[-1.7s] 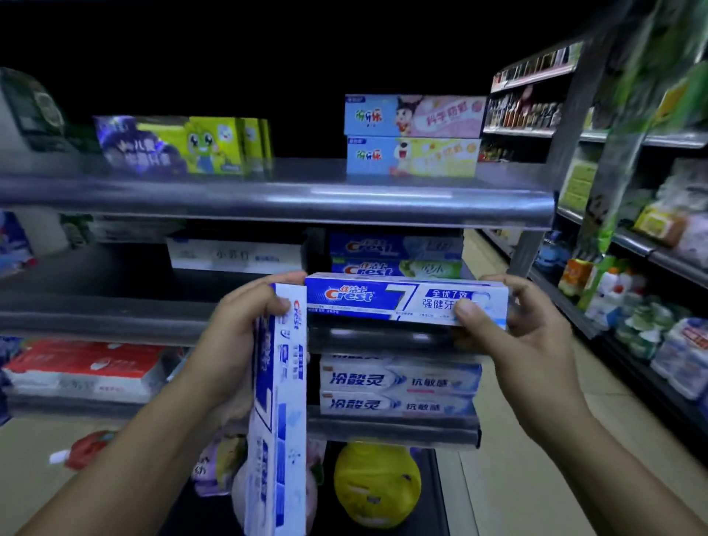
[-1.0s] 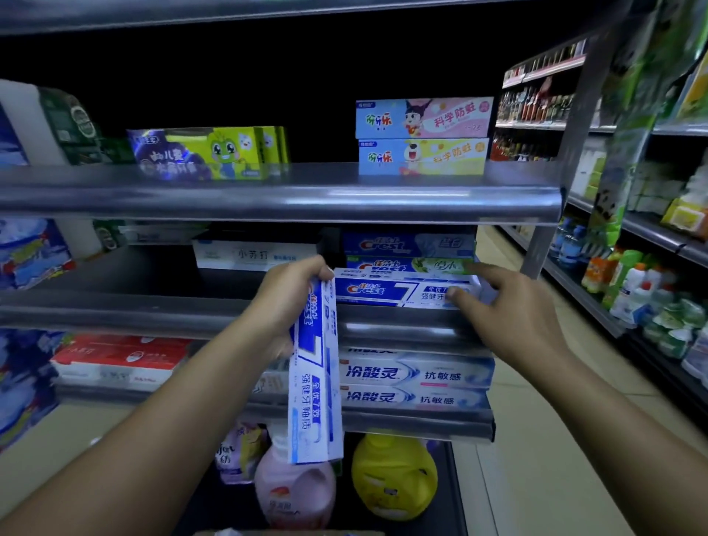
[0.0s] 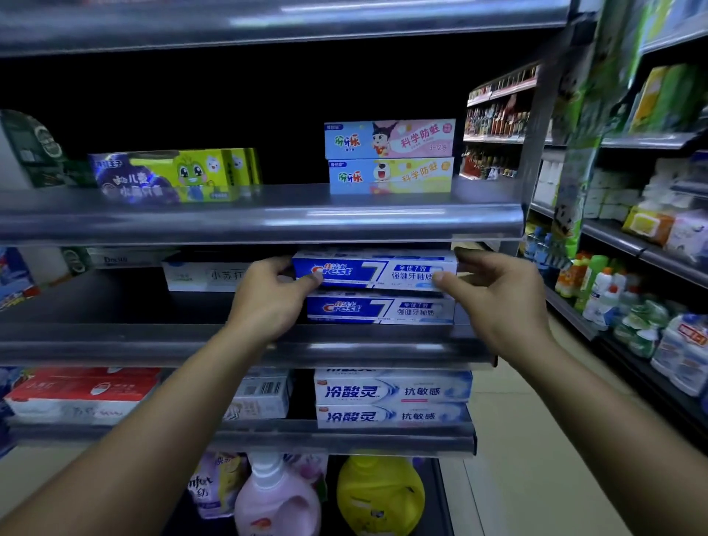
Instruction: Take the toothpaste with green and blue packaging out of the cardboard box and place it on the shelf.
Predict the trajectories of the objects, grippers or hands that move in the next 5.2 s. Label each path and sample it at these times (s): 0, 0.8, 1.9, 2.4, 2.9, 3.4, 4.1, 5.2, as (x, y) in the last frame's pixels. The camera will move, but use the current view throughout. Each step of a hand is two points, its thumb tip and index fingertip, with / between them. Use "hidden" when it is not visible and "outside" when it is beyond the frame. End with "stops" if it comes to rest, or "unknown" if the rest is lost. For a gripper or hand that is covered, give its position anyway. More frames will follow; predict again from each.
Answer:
blue and white Crest 7 toothpaste box: (379, 308) (379, 293) hidden hidden hidden (385, 286) stops
blue and white Crest 7 toothpaste box: hidden hidden outside outside outside outside (371, 440) (374, 303)
light blue Crest toothpaste box: hidden hidden outside outside outside outside (258, 531) (335, 385)
left hand: (320, 269)/(309, 267) (332, 284)/(305, 272) outside outside outside outside (253, 426)/(254, 375) (325, 313)/(320, 311)
right hand: (434, 276)/(449, 255) (429, 279)/(447, 280) outside outside outside outside (466, 447)/(460, 405) (423, 300)/(429, 286)

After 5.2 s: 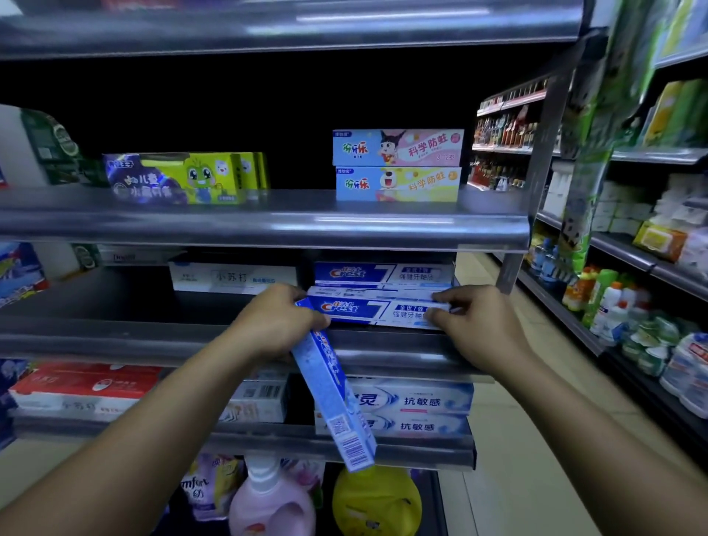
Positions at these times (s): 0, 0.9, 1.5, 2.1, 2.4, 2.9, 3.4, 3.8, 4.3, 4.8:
blue and white Crest 7 toothpaste box: (376, 311) (407, 314) (407, 314) (385, 303) stops
light blue Crest toothpaste box: (334, 392) (360, 315) (381, 286) (382, 276) stops
left hand: (327, 318)/(322, 316) (304, 280)/(290, 285) (327, 297)/(306, 289) (334, 291)/(312, 286) (302, 291)/(288, 291) outside outside outside outside outside
right hand: (427, 309)/(433, 295) (434, 344)/(447, 328) (436, 301)/(452, 285) (433, 288)/(456, 297) (448, 298)/(460, 290) outside outside outside outside outside

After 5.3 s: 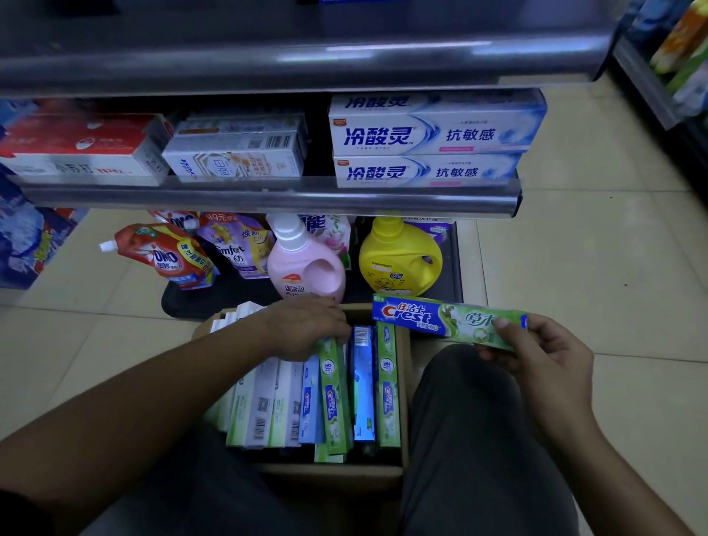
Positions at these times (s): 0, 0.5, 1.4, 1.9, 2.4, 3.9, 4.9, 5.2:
green and blue Crest toothpaste box: (448, 322) (447, 261) outside outside outside outside outside outside
green and blue Crest toothpaste box: (334, 392) (294, 294) (358, 74) (376, 33) (373, 64) outside outside outside
left hand: (318, 348)/(346, 338) (261, 275)/(265, 258) (284, 3)/outside outside outside outside (338, 294)/(334, 283) (406, 383)/(369, 371)
right hand: (500, 321)/(497, 324) (519, 257)/(513, 258) outside outside outside outside (430, 265)/(433, 261) (409, 332)/(406, 331)

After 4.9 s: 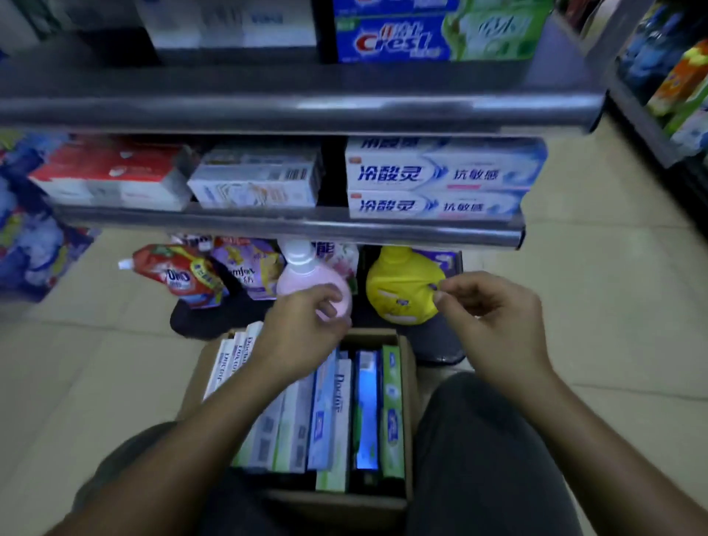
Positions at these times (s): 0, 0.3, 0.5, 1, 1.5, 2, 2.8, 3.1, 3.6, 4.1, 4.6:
green and blue Crest toothpaste box: (392, 411) (392, 411) (391, 410) (369, 368) (435, 347) (453, 334) (464, 190) (496, 54) (450, 2) (440, 47) (435, 36)
green and blue Darlie toothpaste box: (367, 411) (367, 411) (367, 411) (367, 411) (366, 401) (355, 372) (332, 283) (398, 216) (400, 131) (393, 147) (406, 81)
left hand: (347, 320)/(343, 308) (411, 411)/(374, 398) (409, 432)/(378, 410) (372, 367)/(363, 374) (389, 418)/(354, 424) (349, 383)/(332, 396) (256, 189)/(267, 179) (327, 81)/(345, 48) (322, 18)/(336, 13) (328, 49)/(339, 25) (281, 40)/(272, 42)
right hand: (437, 295)/(440, 291) (416, 360)/(412, 359) (418, 374)/(414, 373) (381, 433)/(387, 376) (456, 354)/(463, 338) (493, 337)/(498, 328) (571, 183)/(574, 165) (629, 35)/(660, 6) outside (552, 9)/outside (489, 148)/(485, 122)

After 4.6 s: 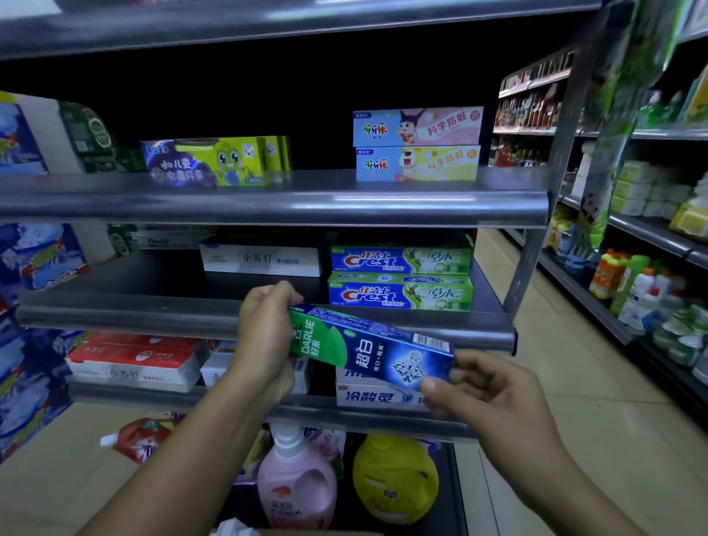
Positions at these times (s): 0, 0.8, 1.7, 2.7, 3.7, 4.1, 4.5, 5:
green and blue Darlie toothpaste box: (371, 348) (261, 336) outside hidden hidden hidden hidden hidden
light blue Crest toothpaste box: outside outside outside outside outside outside (320, 461) (388, 283)
left hand: (296, 297)/(290, 300) (178, 339)/(186, 317) outside (79, 351)/(68, 333) (266, 515)/(269, 505) (271, 494)/(277, 488) (249, 425)/(262, 409) (318, 275)/(308, 275)
right hand: (427, 392)/(427, 365) (316, 383)/(328, 334) (25, 154)/(30, 118) (141, 355)/(147, 353) outside outside (375, 514)/(370, 458) (456, 289)/(469, 277)

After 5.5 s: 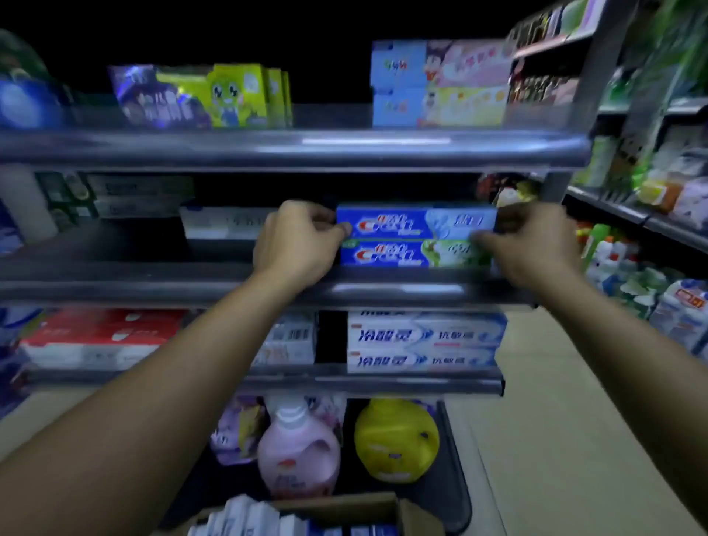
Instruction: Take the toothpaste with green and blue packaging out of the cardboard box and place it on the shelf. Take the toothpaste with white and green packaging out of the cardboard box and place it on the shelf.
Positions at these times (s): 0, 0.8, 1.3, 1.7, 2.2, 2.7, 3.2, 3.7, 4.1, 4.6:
light blue Crest toothpaste box: (416, 222) hidden hidden hidden (378, 222) (378, 222) (378, 222) (378, 222) (378, 222) hidden
white and green Doctor toothpaste box: (238, 516) outside outside (287, 523) (196, 406) outside (68, 235) (90, 254) (95, 249) (95, 249)
left hand: (351, 218)/(333, 211) outside/(237, 527) (252, 517)/(232, 502) (210, 509)/(216, 515) (77, 414)/(81, 399) outside outside outside (24, 402)/(25, 395) outside
right hand: (471, 227)/(487, 223) outside outside (330, 517)/(328, 502) (225, 414)/(263, 379) (34, 238)/(25, 189) (76, 237)/(93, 204) (81, 247)/(102, 231) (130, 391)/(141, 363) outside

